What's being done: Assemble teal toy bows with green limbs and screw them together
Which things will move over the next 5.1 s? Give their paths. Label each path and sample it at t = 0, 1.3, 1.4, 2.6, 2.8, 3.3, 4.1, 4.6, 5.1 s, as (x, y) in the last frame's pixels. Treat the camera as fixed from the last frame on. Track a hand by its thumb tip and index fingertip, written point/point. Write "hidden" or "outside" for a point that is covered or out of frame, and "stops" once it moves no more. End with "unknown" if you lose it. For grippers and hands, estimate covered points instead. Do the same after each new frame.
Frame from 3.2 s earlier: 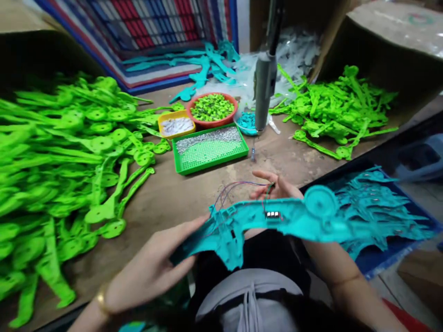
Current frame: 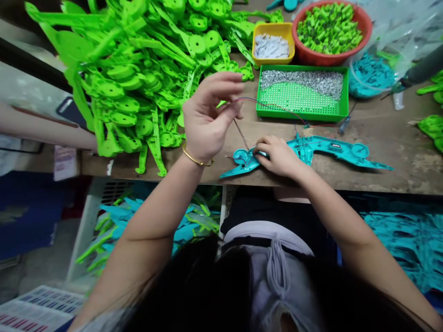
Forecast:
teal bow half with wires: (303, 148) (301, 158) (301, 158) (282, 154) (287, 156) (286, 155) (281, 155) stops
left hand: (244, 104)/(246, 93) (301, 121)/(300, 124) (294, 133)/(295, 128) (273, 164)/(272, 147) (278, 167)/(278, 151) (283, 167)/(280, 157) (268, 155)/(267, 158) (264, 155)/(263, 158) (260, 150)/(260, 155)

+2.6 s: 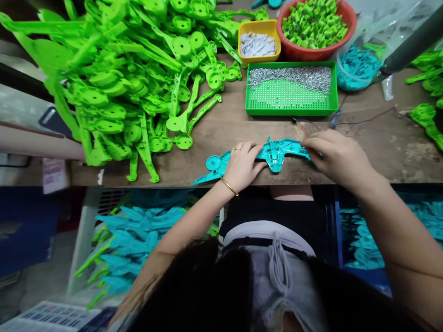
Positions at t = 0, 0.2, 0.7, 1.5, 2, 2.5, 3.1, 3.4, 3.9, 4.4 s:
left hand: (266, 164)/(265, 147) (271, 167)/(270, 151) (276, 167)/(272, 157) (260, 156)/(260, 158) (257, 155)/(256, 158) (252, 151)/(252, 155) (250, 150)/(249, 155) (248, 149)/(248, 153) (250, 149)/(249, 154) (201, 127)/(204, 133)
right hand: (308, 149)/(300, 148) (306, 150)/(302, 155) (301, 153)/(299, 156) (287, 156)/(283, 156) (280, 153)/(282, 153) (286, 158)/(282, 157) (288, 162)/(280, 161) (288, 165)/(278, 163) (284, 167)/(280, 163) (301, 168)/(310, 140)

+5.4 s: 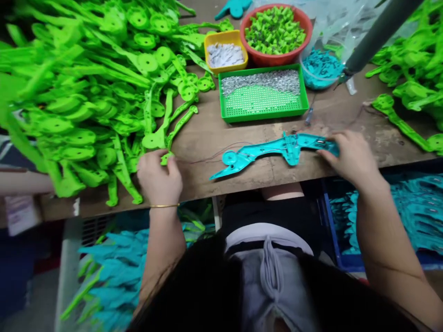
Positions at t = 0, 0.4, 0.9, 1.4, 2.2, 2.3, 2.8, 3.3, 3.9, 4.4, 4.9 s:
teal bow half with wires: (289, 148) (288, 148) (288, 146) (295, 151) (302, 151) (302, 151) (301, 149) (300, 144) (292, 137) stops
green bow limb: (165, 126) (165, 126) (161, 121) (209, 141) (221, 154) (222, 155) (225, 157) (225, 167) (212, 172) (209, 170) (208, 169)
left hand: (171, 159)/(166, 153) (142, 177)/(146, 176) (167, 145)/(151, 134) (219, 169)/(217, 155) (246, 174)/(247, 166) (248, 173)/(249, 160) (176, 139)/(183, 132) (216, 165)/(211, 158) (206, 179)/(202, 165) (192, 175)/(194, 172) (189, 170)/(190, 169)
right hand: (318, 149)/(324, 140) (200, 165)/(202, 155) (228, 136)/(228, 130) (258, 152)/(253, 145) (263, 149)/(258, 144) (263, 149)/(258, 143) (262, 149)/(259, 144) (259, 149)/(257, 145) (213, 164)/(212, 167) (207, 160)/(207, 162) (218, 170)/(218, 167)

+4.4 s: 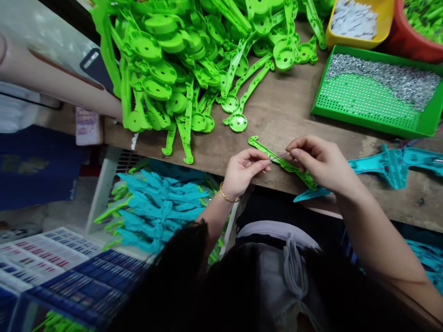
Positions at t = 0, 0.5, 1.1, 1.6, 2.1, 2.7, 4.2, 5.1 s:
left hand: (270, 163)/(266, 158) (259, 153)/(260, 151) (263, 150)/(265, 153) (269, 149)/(268, 152) (266, 158)/(271, 148) (268, 159)/(277, 151) (278, 152)/(272, 154) (276, 154)/(270, 154)
right hand: (291, 153)/(286, 154) (292, 166)/(290, 162) (289, 178)/(278, 168) (295, 173)/(288, 166) (300, 169)/(290, 164) (292, 158)/(292, 157) (296, 167)/(295, 169) (290, 168)/(294, 170)

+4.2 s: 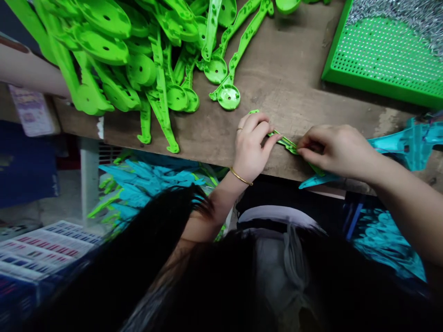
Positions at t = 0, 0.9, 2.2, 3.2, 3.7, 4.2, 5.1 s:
right hand: (303, 151)/(300, 152) (295, 151)/(298, 153) (296, 145)/(289, 145) (302, 145)/(300, 147) (306, 148)/(301, 146) (293, 156)/(286, 156) (301, 149)/(298, 151)

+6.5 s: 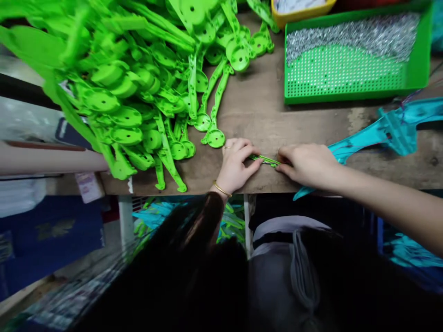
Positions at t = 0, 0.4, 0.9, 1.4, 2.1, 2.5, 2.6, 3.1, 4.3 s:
green bow limb: (270, 161) (275, 164) (276, 164) (278, 162) (280, 163) (280, 163) (280, 163) (280, 163) (275, 158)
left hand: (262, 158)/(260, 156) (265, 161)/(265, 156) (262, 160)/(266, 158) (284, 167)/(285, 165) (279, 173)/(285, 170) (279, 175)/(287, 170) (279, 175)/(288, 170) (280, 175)/(288, 169) (342, 179)/(332, 156)
right hand: (279, 165)/(282, 162) (290, 170)/(291, 169) (289, 169)/(293, 172) (290, 169)/(291, 167) (304, 175)/(297, 170) (305, 164)/(306, 165) (305, 164)/(306, 166) (307, 162)/(307, 164) (332, 155)/(325, 155)

